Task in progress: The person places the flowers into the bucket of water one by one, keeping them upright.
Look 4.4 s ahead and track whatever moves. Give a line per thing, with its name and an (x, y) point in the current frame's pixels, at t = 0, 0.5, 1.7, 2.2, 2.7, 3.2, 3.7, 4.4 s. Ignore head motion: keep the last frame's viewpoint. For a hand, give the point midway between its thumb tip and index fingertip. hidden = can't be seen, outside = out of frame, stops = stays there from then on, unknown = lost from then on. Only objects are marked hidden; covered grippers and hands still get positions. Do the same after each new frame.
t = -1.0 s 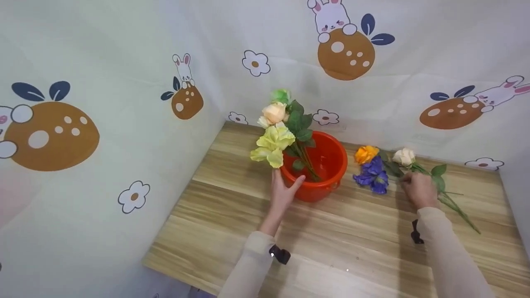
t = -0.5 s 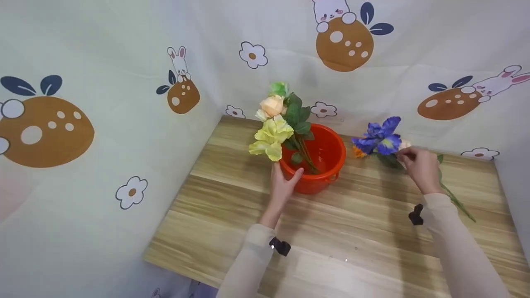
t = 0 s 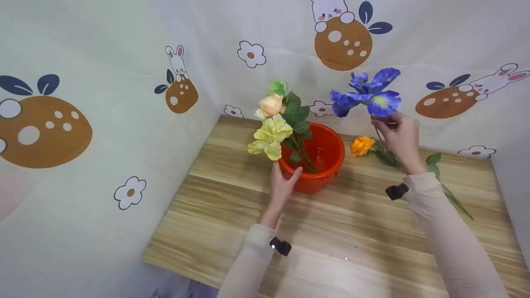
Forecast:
blue iris flower: (369, 96) (329, 85) (311, 115) stops
orange rose: (363, 147) (363, 147) (363, 147) (363, 147) (358, 146) (356, 101) (322, 50) (278, 96)
right hand: (371, 120) (327, 113) (361, 146) (413, 179) (406, 181) (395, 152) (347, 121) (307, 149)

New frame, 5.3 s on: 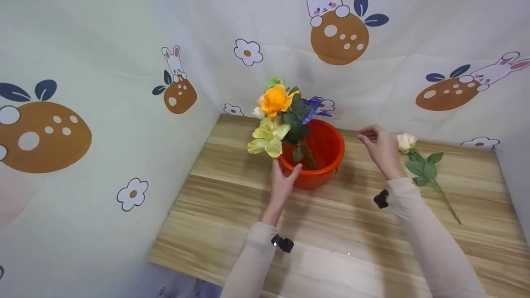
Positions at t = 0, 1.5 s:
pale cream rose: (406, 142) (383, 104)
right hand: (356, 136) (416, 159)

